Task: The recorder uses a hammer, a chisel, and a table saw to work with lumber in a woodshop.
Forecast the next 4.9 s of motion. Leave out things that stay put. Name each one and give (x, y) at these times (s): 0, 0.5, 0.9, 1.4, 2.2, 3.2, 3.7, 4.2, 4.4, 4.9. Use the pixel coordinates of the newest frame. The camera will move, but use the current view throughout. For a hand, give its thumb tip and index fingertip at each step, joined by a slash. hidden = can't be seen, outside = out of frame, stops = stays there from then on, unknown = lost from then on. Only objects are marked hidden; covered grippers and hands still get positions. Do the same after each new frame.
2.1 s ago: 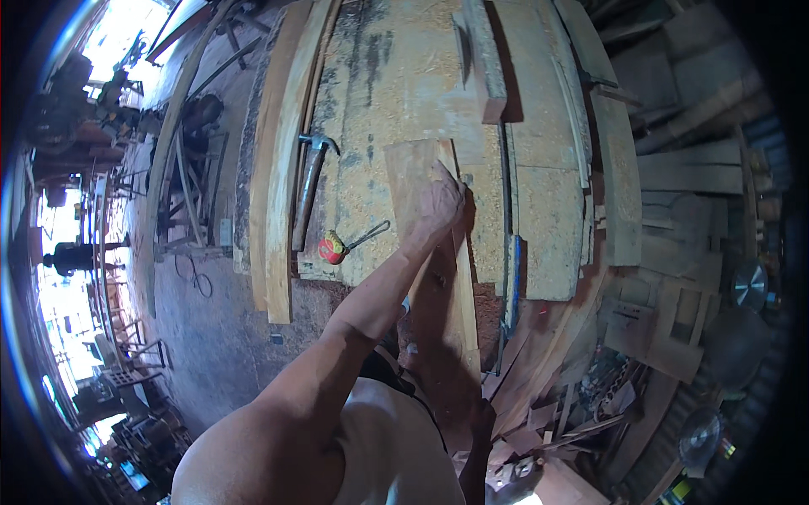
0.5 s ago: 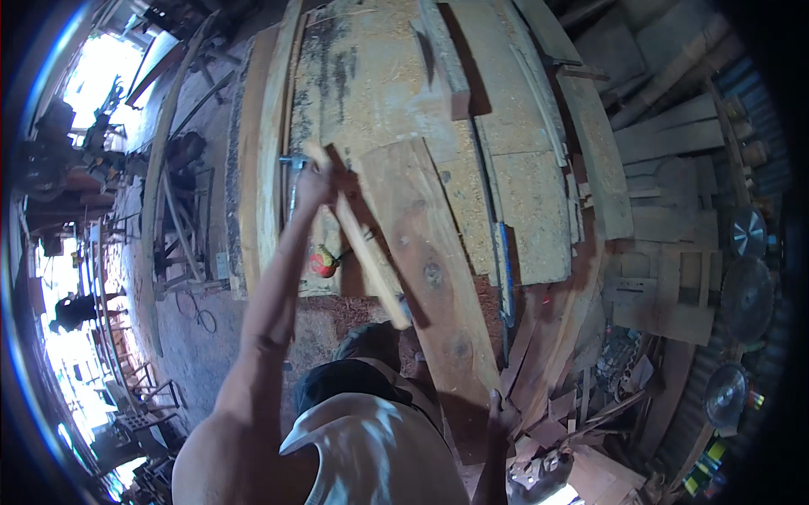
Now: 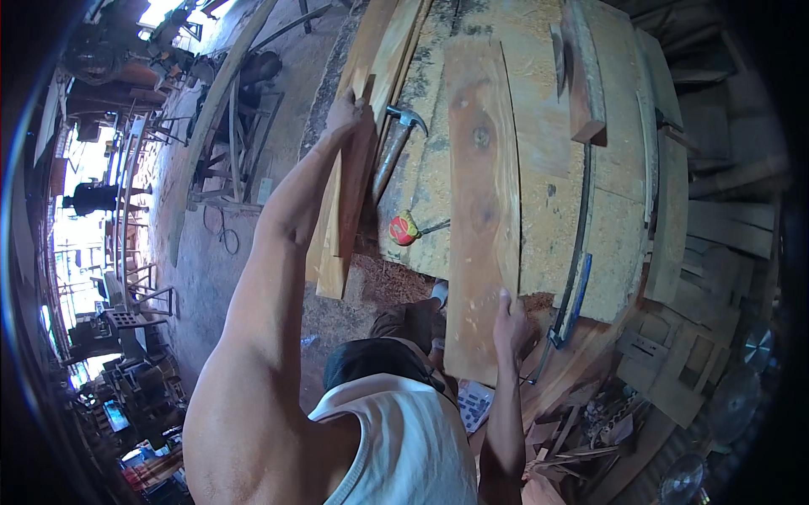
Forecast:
wide knotted wooden plank: (484, 202) (479, 172) (472, 189) (476, 185) (431, 184) (428, 187) (439, 185) (445, 187) (447, 189) (487, 221)
short pale wood strip: (353, 164) (345, 192) stops
claw hammer: (393, 149) (385, 152) (383, 199) (525, 317) (510, 317) (531, 331) (535, 301) (400, 238) (376, 199) (378, 192)
left hand: (363, 100)/(354, 98) (414, 151)/(408, 145) (434, 128)/(435, 150) (453, 289)/(433, 290) (402, 278)/(396, 285) (402, 279)/(394, 287) (408, 282)/(400, 287) (422, 219)/(405, 208) (395, 179)/(381, 164) (478, 219)/(475, 215)
right hand: (506, 296)/(512, 306) (490, 290)/(514, 272) (482, 270)/(500, 246) (520, 329)/(533, 315) (501, 332)/(509, 334) (511, 352)/(520, 351) (517, 320)/(528, 319) (437, 309)/(458, 286) (442, 326)/(450, 327) (512, 368)/(513, 366)

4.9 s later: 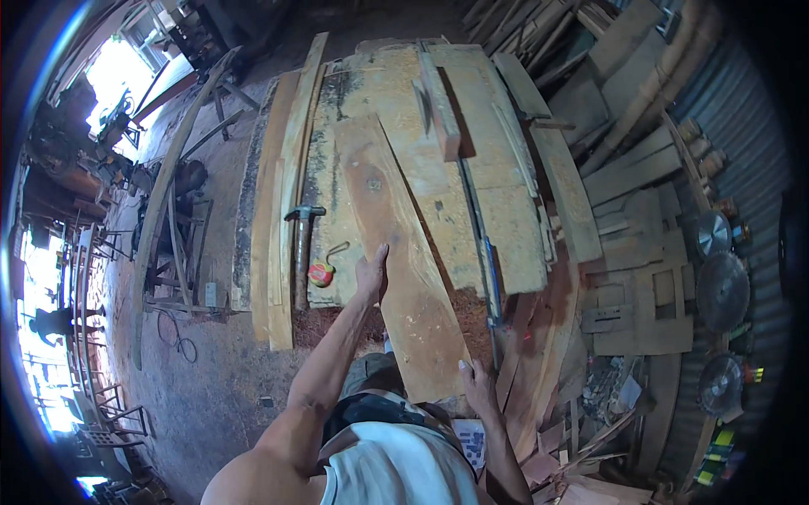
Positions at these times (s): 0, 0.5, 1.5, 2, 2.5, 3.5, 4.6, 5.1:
wide knotted wooden plank: (398, 252) (422, 301) (442, 297) (419, 319) (426, 305) (438, 278) (432, 248) (430, 226)
left hand: (387, 250)/(387, 251) (415, 310)/(394, 308) (432, 294)/(405, 281) (442, 303)/(447, 308) (414, 306)/(428, 314) (430, 271)/(401, 252) (425, 236)/(396, 219) (423, 214)/(394, 198)
right hand: (466, 363)/(468, 365) (484, 430)/(482, 429) (486, 433)/(488, 434) (480, 458)/(486, 455) (490, 453)/(494, 447) (479, 407)/(480, 403) (474, 374)/(474, 375) (473, 350)/(473, 353)

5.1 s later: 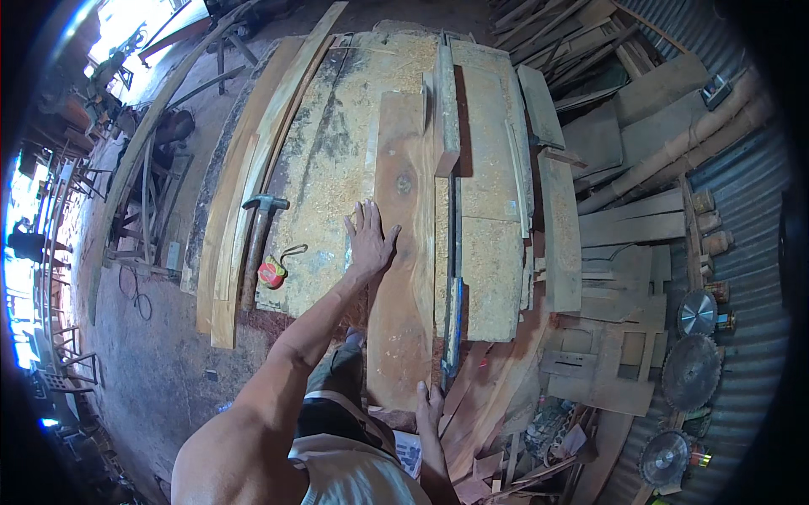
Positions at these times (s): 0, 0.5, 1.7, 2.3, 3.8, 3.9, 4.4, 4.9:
wide knotted wooden plank: (403, 240) (405, 232) (401, 206) (402, 172) (404, 91) (404, 88) (404, 80) (404, 71)
left hand: (398, 228)/(370, 203) (405, 245)/(382, 207) (380, 361)/(393, 300) (384, 323)/(394, 259) (391, 205)/(400, 153) (392, 199)/(401, 149) (392, 173)/(402, 128) (392, 151)/(403, 110)
right hand: (421, 383)/(421, 384) (424, 371)/(422, 374) (409, 359)/(417, 336) (411, 320)/(418, 296) (449, 235)/(460, 219) (462, 253)/(477, 242) (448, 272)/(465, 267) (446, 273)/(464, 269)

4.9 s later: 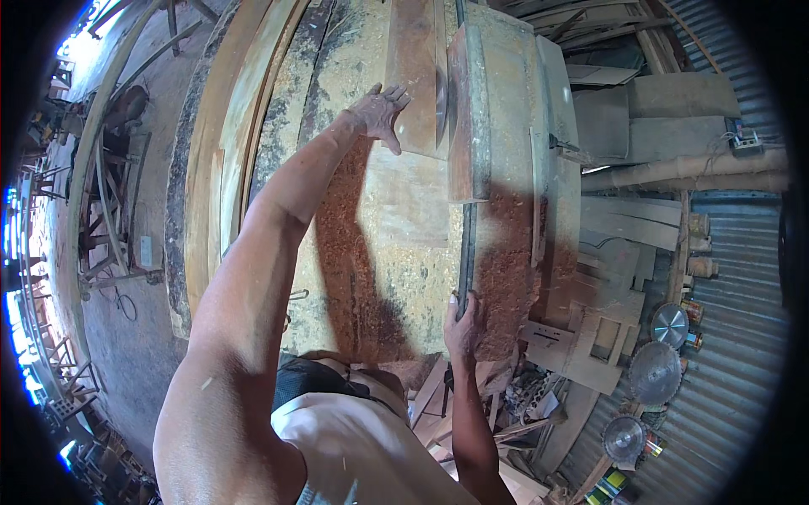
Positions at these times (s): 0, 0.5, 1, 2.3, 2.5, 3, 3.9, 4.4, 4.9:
wide knotted wooden plank: (412, 48) (408, 36) (407, 30) (357, 70) (351, 75) (344, 84) (345, 96) (350, 106) (382, 289)
long thin wood strip: (441, 57) (441, 57) (441, 57) (449, 37) (460, 31) (465, 39) (285, 136) stops
left hand: (393, 154)/(406, 97) (394, 136)/(403, 79) (395, 100)/(368, 91) unknown
right hand: (452, 301)/(469, 293) (457, 303)/(472, 297) (454, 298)/(471, 294) (436, 28)/(440, 25) (447, 8)/(455, 4) outside (332, 215)/(371, 205) (345, 218)/(373, 210) (408, 386)/(408, 377)

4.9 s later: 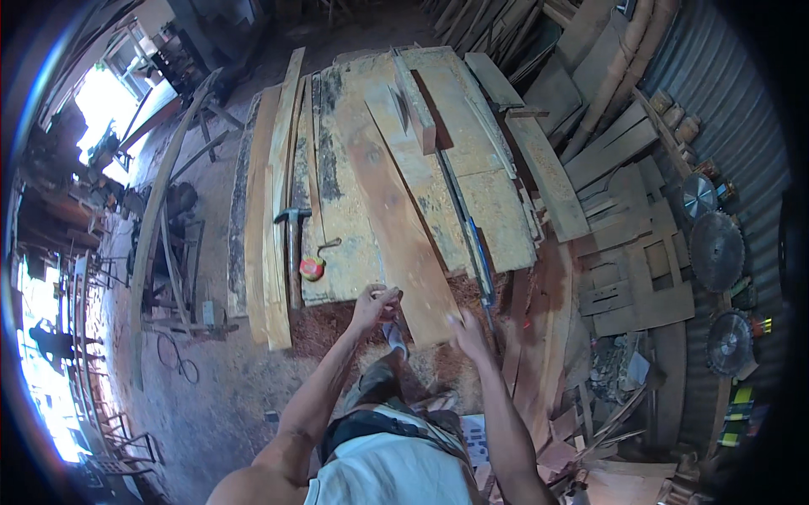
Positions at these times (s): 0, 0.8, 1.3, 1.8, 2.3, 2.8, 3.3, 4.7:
wide knotted wooden plank: (394, 221) (441, 307) (443, 279) (440, 293) (437, 271) (435, 257) (429, 236) (413, 185)
left hand: (393, 287)/(387, 291) (434, 301)/(424, 301) (430, 300)/(410, 282) (437, 273)/(410, 251) unknown
right hand: (448, 317)/(449, 316) (488, 423)/(486, 421) (473, 406)/(471, 405) (497, 418)/(490, 420) (496, 397)/(487, 403) (491, 386)/(485, 393) (485, 359)/(479, 367) (462, 283)/(460, 296)

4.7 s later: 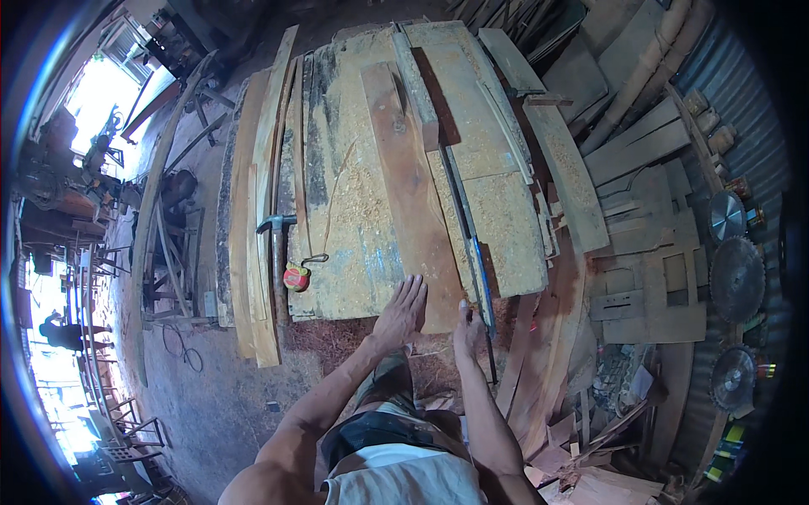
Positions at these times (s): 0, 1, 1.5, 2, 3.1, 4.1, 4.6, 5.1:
wide knotted wooden plank: (411, 189) (404, 159) (395, 133) (386, 117) (380, 81) (372, 62) (358, 49) (341, 106)
left hand: (428, 338)/(422, 283) (434, 294)/(416, 234) (424, 267)/(410, 203) (417, 235)/(405, 173) (403, 175)/(392, 145) (392, 130)/(382, 107) (383, 102)/(357, 101) (366, 182)/(333, 168)
right hand: (462, 304)/(459, 316) (452, 288)/(447, 264) (449, 258)/(440, 235) (439, 225)/(433, 204) (440, 204)/(446, 180) (471, 264)/(487, 244) (466, 270)/(486, 252) (513, 138)/(515, 132)

